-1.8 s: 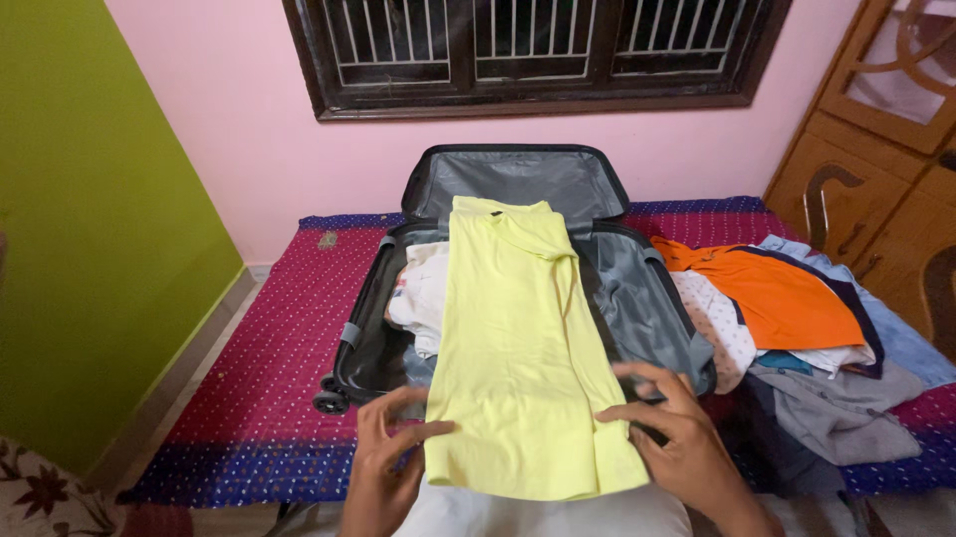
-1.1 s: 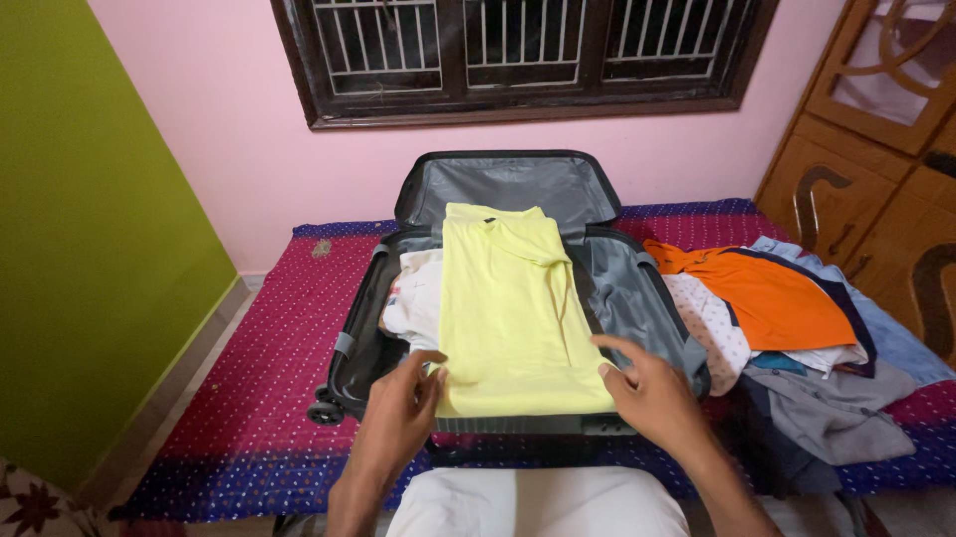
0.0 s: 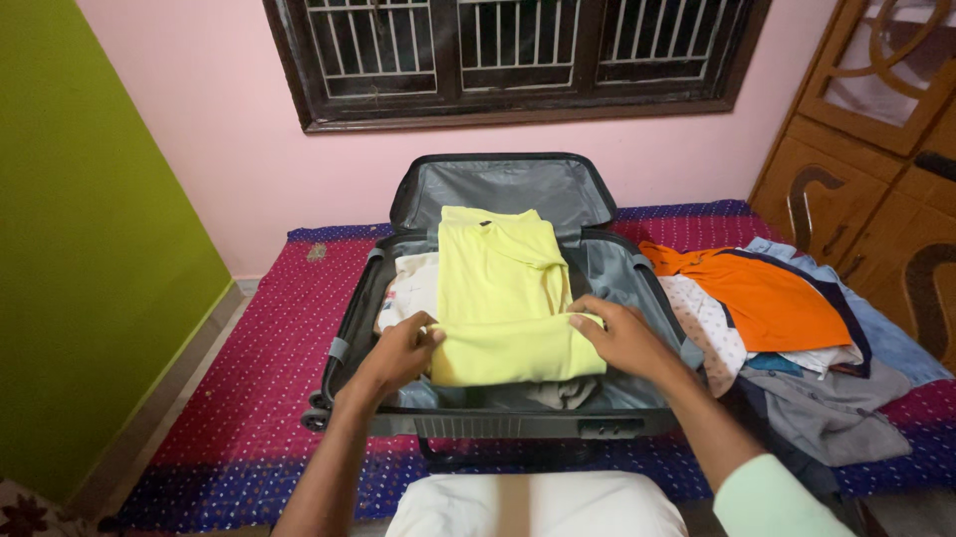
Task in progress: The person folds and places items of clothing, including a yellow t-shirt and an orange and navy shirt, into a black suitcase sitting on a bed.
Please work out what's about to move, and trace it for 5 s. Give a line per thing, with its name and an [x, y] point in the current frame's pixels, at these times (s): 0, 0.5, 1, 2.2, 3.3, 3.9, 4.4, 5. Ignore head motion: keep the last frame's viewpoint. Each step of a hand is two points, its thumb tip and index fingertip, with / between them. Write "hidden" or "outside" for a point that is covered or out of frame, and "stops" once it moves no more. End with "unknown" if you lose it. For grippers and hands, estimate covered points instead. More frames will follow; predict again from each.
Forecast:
left hand: [442, 331]/[435, 329] [448, 348]/[435, 320] [443, 347]/[431, 332] [437, 366]/[456, 339] [440, 323]/[435, 335] [430, 340]/[440, 325] [418, 366]/[450, 325] [441, 356]/[447, 329]
right hand: [573, 321]/[572, 315] [571, 337]/[567, 305] [573, 332]/[575, 316] [576, 350]/[564, 316] [588, 322]/[588, 318] [587, 325]/[590, 305] [594, 349]/[570, 316] [604, 350]/[569, 323]

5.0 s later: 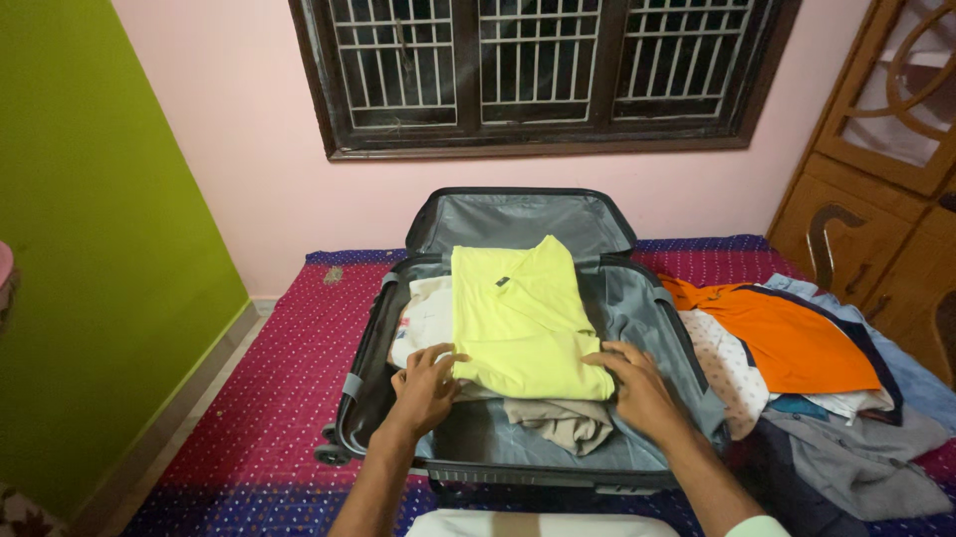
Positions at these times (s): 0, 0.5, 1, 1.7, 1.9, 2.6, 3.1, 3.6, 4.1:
left hand: [459, 388]/[465, 361] [453, 382]/[461, 357] [452, 360]/[454, 347] [450, 354]/[439, 343] [446, 362]/[450, 355] [460, 382]/[462, 340] [458, 414]/[478, 361] [455, 388]/[468, 353] [447, 363]/[453, 343]
right hand: [625, 389]/[589, 360] [609, 374]/[591, 351] [613, 358]/[603, 345] [609, 345]/[624, 322] [608, 351]/[609, 341] [603, 367]/[591, 332] [589, 395]/[571, 336] [600, 385]/[580, 335] [602, 361]/[588, 340]

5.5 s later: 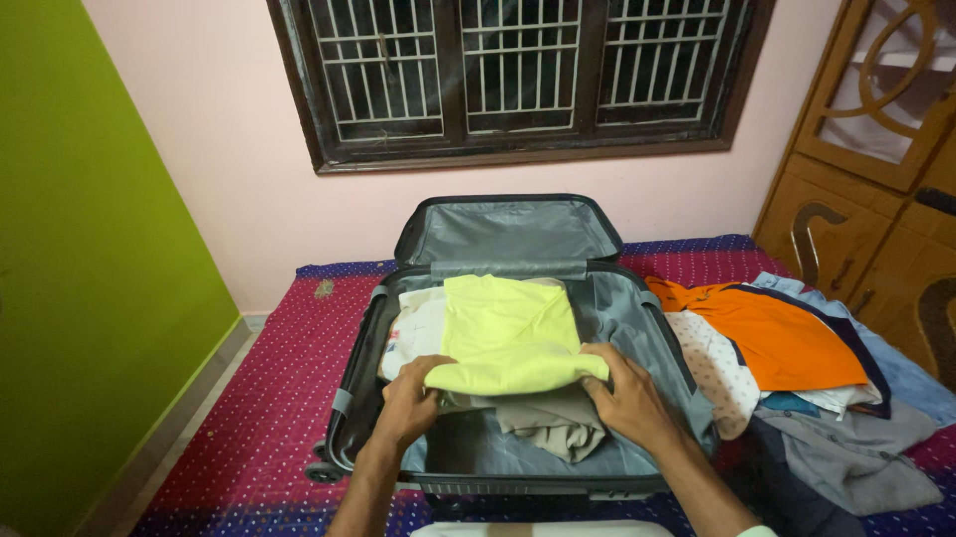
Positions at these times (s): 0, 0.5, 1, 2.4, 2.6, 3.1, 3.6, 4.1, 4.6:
yellow t-shirt: [511, 337] [509, 338] [512, 331] [512, 309] [511, 301] [512, 308] [515, 310] [514, 309] [504, 316]
left hand: [439, 388]/[450, 362] [444, 359]/[446, 351] [450, 330]/[445, 338] [452, 309]/[454, 299] [453, 300]/[454, 289] [453, 303]/[444, 301] [461, 311]/[452, 312] [458, 309]/[461, 287] [447, 315]/[452, 296]
right hand: [587, 379]/[587, 349] [578, 347]/[585, 324] [576, 353]/[578, 309] [564, 307]/[556, 282] [564, 297]/[555, 272] [561, 304]/[563, 281] [562, 305]/[564, 281] [561, 303]/[563, 277] [552, 311]/[561, 278]

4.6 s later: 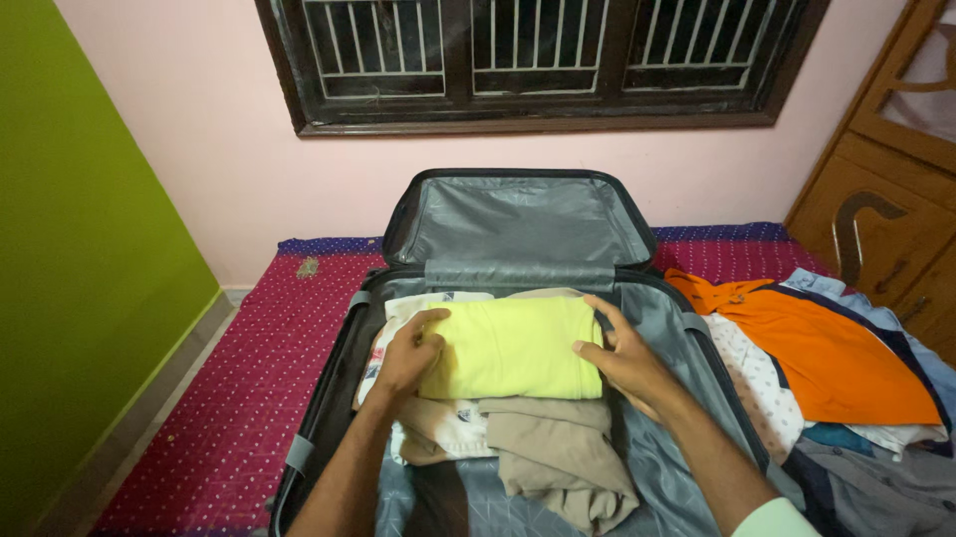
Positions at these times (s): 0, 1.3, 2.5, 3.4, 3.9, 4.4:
yellow t-shirt: [512, 349] [426, 372] [410, 369] [390, 345] stops
left hand: [439, 340]/[445, 314] [388, 305]/[440, 288] [449, 337]/[437, 307] [508, 352]/[495, 317] [622, 396]/[630, 353] [791, 385]/[803, 360]
right hand: [576, 349]/[588, 301] [447, 454]/[464, 388] [413, 496]/[402, 442] [573, 445]/[567, 428] [652, 427]/[642, 387] [850, 409]/[842, 374]

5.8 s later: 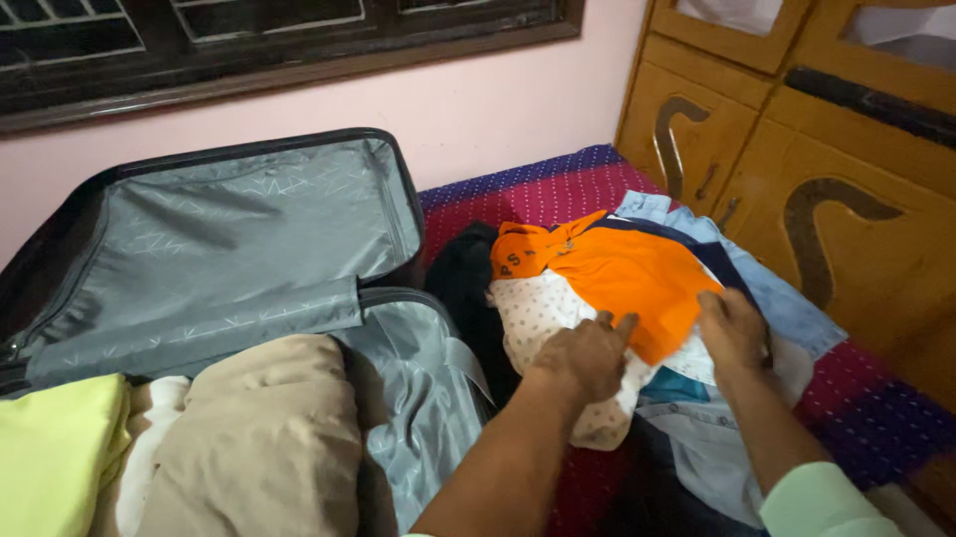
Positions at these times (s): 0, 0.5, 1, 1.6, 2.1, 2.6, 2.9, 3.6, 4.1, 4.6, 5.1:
orange and navy polo shirt: [635, 280] [621, 248] [771, 330] [386, 292] outside outside outside outside outside outside outside
left hand: [618, 362]/[627, 313] [581, 329]/[546, 275] [543, 308]/[536, 272] [213, 70]/outside [16, 525]/[9, 441] outside outside [118, 515]/[109, 473] outside outside outside
right hand: [704, 296]/[707, 306] [721, 180]/[687, 154] outside unknown

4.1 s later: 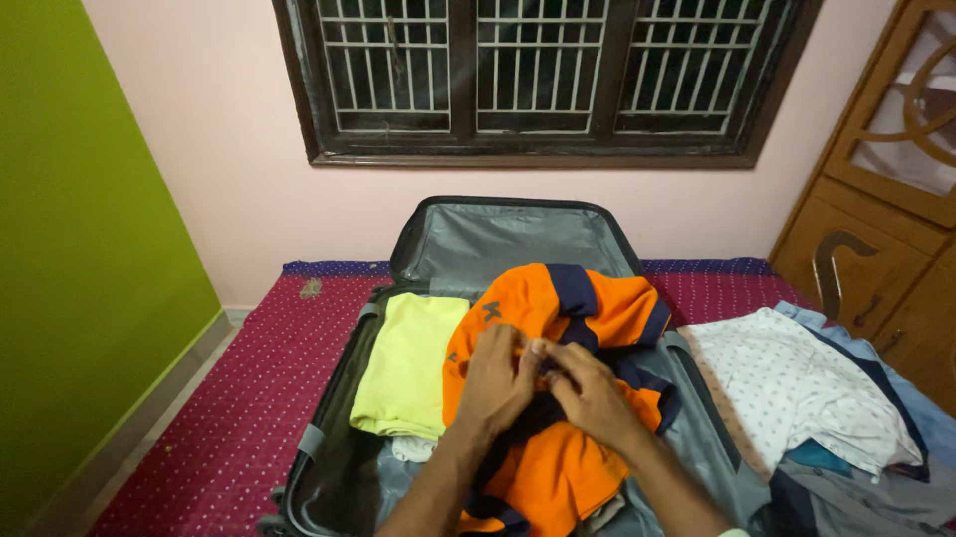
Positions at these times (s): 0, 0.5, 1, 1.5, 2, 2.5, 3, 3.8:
orange and navy polo shirt: [550, 391] [544, 393] [529, 399] [533, 397] [540, 394] [537, 376] [518, 412] [529, 420]
left hand: [537, 348]/[521, 346] [455, 317]/[461, 331] [403, 308]/[418, 319] [452, 323]/[445, 322] [441, 307]/[445, 313] [395, 248]/[407, 259] [395, 318]/[379, 316] [361, 334]/[359, 332]
right hand: [553, 374]/[544, 352] [557, 372]/[550, 352] [592, 347]/[593, 331] [591, 310]/[586, 271] [595, 295]/[582, 277] [654, 285]/[659, 289] [649, 387]/[642, 382] [649, 357]/[644, 355]

